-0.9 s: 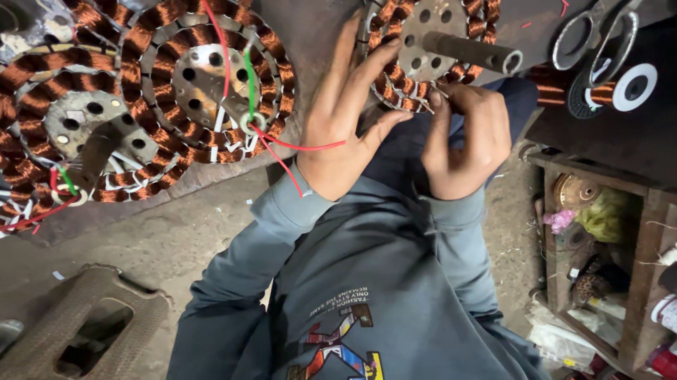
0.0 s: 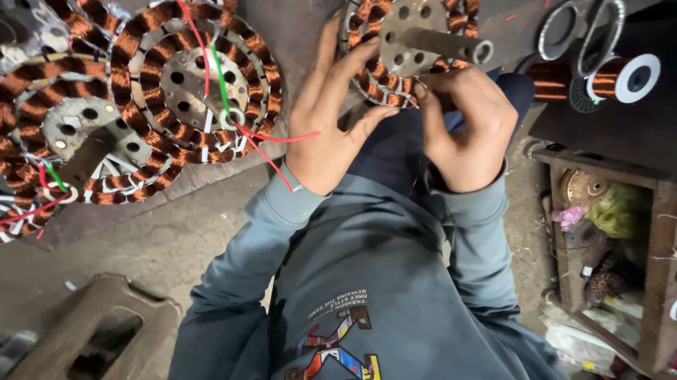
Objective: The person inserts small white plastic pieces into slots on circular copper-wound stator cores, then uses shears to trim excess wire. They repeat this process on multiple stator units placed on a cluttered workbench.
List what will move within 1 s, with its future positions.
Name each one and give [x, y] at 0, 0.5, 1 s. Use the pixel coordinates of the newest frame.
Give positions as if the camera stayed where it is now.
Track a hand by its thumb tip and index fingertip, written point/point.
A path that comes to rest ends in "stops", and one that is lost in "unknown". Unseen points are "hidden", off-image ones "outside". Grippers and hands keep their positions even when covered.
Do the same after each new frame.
thin copper wire strand: [418, 83] [407, 103] [403, 133]
left hand: [393, 110]/[365, 51] [390, 117]/[360, 49] [368, 156]/[375, 138]
right hand: [427, 90]/[432, 90] [413, 114]/[423, 92] [411, 158]/[414, 153]

